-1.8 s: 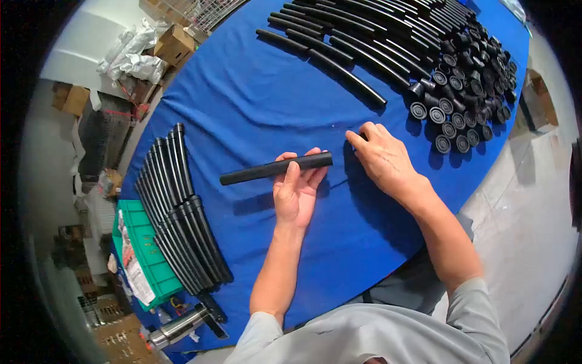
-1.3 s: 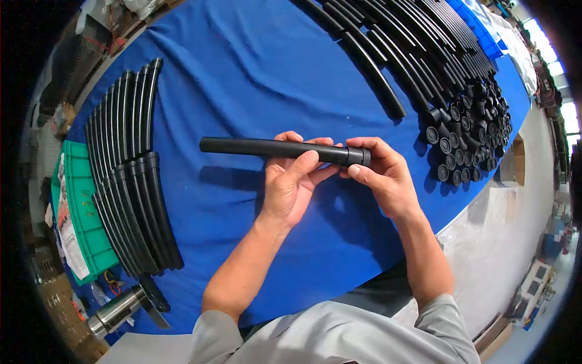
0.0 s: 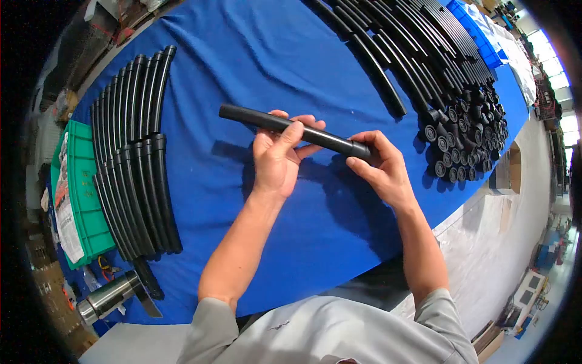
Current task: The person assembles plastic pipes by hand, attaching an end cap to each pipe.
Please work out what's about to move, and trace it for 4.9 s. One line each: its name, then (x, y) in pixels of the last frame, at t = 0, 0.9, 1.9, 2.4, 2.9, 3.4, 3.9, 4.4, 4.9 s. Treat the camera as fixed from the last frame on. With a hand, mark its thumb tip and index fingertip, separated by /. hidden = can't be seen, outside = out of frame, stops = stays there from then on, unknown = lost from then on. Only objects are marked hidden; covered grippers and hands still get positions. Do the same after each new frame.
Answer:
black plastic pipe: (289, 126) (291, 132) (305, 136) (309, 136) (311, 135) (314, 136) (312, 138) (320, 139) (320, 140)
left hand: (295, 124)/(288, 114) (298, 126)/(295, 127) (299, 128)/(297, 124) (305, 131)/(302, 123) (305, 126)/(305, 122) (304, 128)/(305, 120) (298, 127)/(300, 121) (299, 124)/(305, 118) (297, 129)/(303, 121)
right hand: (348, 163)/(354, 142) (341, 163)/(347, 146) (336, 163)/(342, 144) (339, 167)/(346, 142) (335, 164)/(344, 141) (342, 165)/(349, 145) (339, 167)/(348, 149) (346, 165)/(352, 145) (346, 171)/(352, 150)

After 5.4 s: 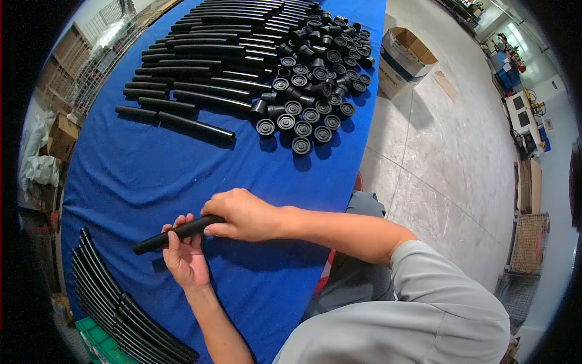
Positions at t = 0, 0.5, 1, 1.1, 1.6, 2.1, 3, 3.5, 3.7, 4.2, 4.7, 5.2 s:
black plastic pipe: (180, 232) (171, 236) (160, 241) (159, 239) (159, 241) (165, 242) (162, 240) (158, 242) stops
black end cap: hidden hidden (185, 231) (185, 228) (186, 228) (190, 228) (197, 228) (196, 230) (196, 231) (194, 232) (192, 232) (166, 252)
right hand: (214, 234)/(209, 218) (211, 236)/(199, 218) (207, 235)/(203, 221) (204, 233)/(203, 220) (208, 230)/(202, 209) (211, 238)/(201, 217) (214, 241)/(208, 222) (210, 237)/(198, 216) (210, 244)/(204, 226) (202, 235)/(189, 212) (209, 240)/(203, 226) (208, 239)/(195, 214)

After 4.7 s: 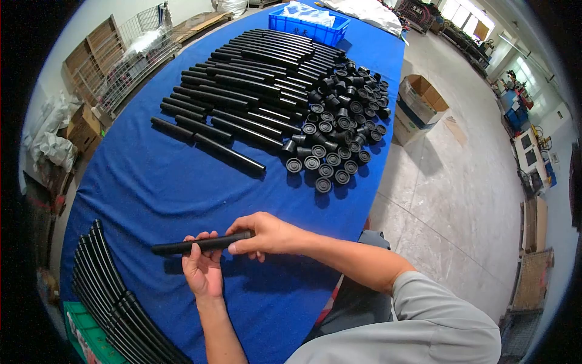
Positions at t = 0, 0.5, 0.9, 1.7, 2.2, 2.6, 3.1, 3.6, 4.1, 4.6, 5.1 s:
black plastic pipe: (200, 245) (199, 245) (193, 248) (194, 241) (205, 282) (108, 240) (109, 251) (110, 249) (113, 252) stops
black end cap: (246, 237) (243, 238) (240, 239) (245, 233) (247, 247) (100, 205) (99, 217) stops
black plastic pipe: (230, 152) (230, 152) (230, 152) (230, 152) (230, 152) (230, 152) (230, 152) (230, 152) (230, 152) (200, 213) (197, 210)
left hand: (193, 246)/(191, 237) (192, 246)/(189, 237) (198, 247)/(192, 236) (225, 247)/(224, 243) (212, 286)/(201, 272) (115, 243)/(110, 244) (111, 249)/(107, 251) (111, 251)/(102, 246) (205, 180)/(211, 154) (221, 185)/(185, 156) (194, 152)/(184, 124)
right hand: (236, 255)/(229, 242) (233, 254)/(225, 231) (236, 251)/(227, 233) (234, 241)/(235, 234) (244, 267)/(236, 252) (233, 252)/(222, 216) (233, 249)/(224, 213) (235, 251)/(226, 218) (238, 224)/(238, 217) (241, 231)/(240, 223) (242, 230)/(242, 225)

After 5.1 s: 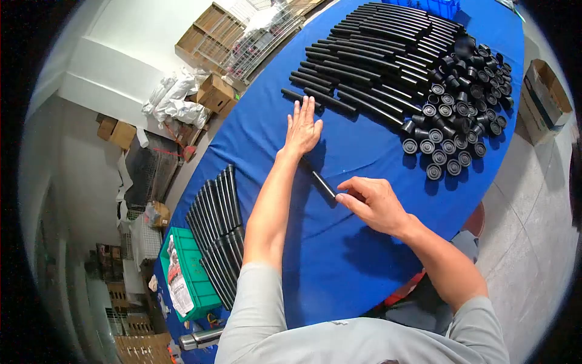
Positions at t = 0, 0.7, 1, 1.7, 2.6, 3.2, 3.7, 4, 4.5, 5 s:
black plastic pipe: (314, 175) (314, 175) (314, 175) (320, 195) (327, 174) stops
black plastic pipe: (301, 98) (265, 115) (265, 131) (276, 160) (314, 183) (330, 188) (357, 196) (357, 196) (357, 196) (333, 205)
black plastic pipe: (330, 100) (314, 119) (295, 148) (304, 161) (311, 144) (339, 168) (348, 175) stops
black end cap: (409, 146) (409, 146) (409, 146) (409, 146) (409, 146) (409, 146) (409, 146) (410, 146) (352, 177) hidden
left hand: (320, 122)/(310, 97) (272, 114)/(264, 106) (286, 126)/(273, 131) (299, 158)/(281, 157) (332, 151)/(316, 133) (351, 177)/(343, 159) (381, 161)/(373, 145) (414, 158)/(403, 142) (350, 186)/(336, 156) (358, 225)/(355, 213)
right hand: (341, 197)/(344, 193) (341, 199)/(344, 193) (339, 202)/(342, 194) (342, 220)/(344, 195) (344, 198)/(350, 190) (349, 201)/(349, 184) (343, 207)/(350, 196) (354, 193)/(359, 178) (350, 186)/(352, 175) (380, 176)/(379, 166)

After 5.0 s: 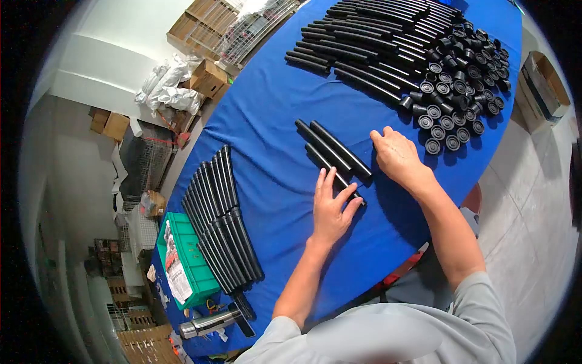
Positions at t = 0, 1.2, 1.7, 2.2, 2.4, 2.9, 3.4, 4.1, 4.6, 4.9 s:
black plastic pipe: (335, 174) (334, 227) (330, 235) (313, 218) (293, 220) (326, 235) (322, 245) (323, 247) (304, 185) (298, 174)
left hand: (358, 199)/(355, 187) (326, 255)/(314, 238) (331, 266)/(329, 248) (268, 252)/(261, 232) (281, 237)/(272, 217) (334, 256)/(325, 242) (329, 272)/(322, 252) (335, 283)/(336, 269) (297, 200)/(302, 184) (294, 188)/(299, 175)
right hand: (379, 150)/(378, 140) (334, 247)/(311, 232) (336, 250)/(322, 244) (329, 218)/(320, 202) (328, 246)/(314, 233) (337, 250)/(311, 235) (334, 254)/(322, 248) (329, 247)/(330, 245) (374, 145)/(367, 130) (386, 147)/(382, 138)

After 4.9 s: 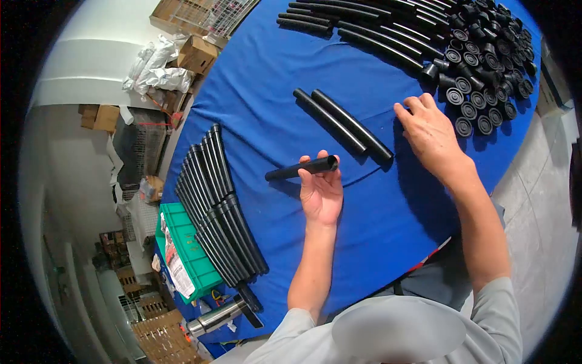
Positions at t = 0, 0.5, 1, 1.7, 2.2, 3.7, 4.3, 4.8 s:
black plastic pipe: (302, 168) (294, 173) (289, 176) (295, 176) (289, 175) (312, 168) stops
black end cap: (406, 110) (385, 145) (357, 160) (357, 167) (354, 167) hidden hidden hidden
left hand: (296, 175)/(302, 158) (310, 172)/(307, 157) (312, 174)/(304, 159) (321, 173)/(312, 161) (318, 169)/(310, 161) (274, 148)/(285, 163) stops
right hand: (409, 124)/(404, 112) (375, 155)/(376, 137) (352, 175)/(349, 150) (350, 179)/(347, 158) (345, 179)/(344, 159) (343, 189)/(344, 167) (339, 187)/(348, 170) (338, 192)/(344, 183)

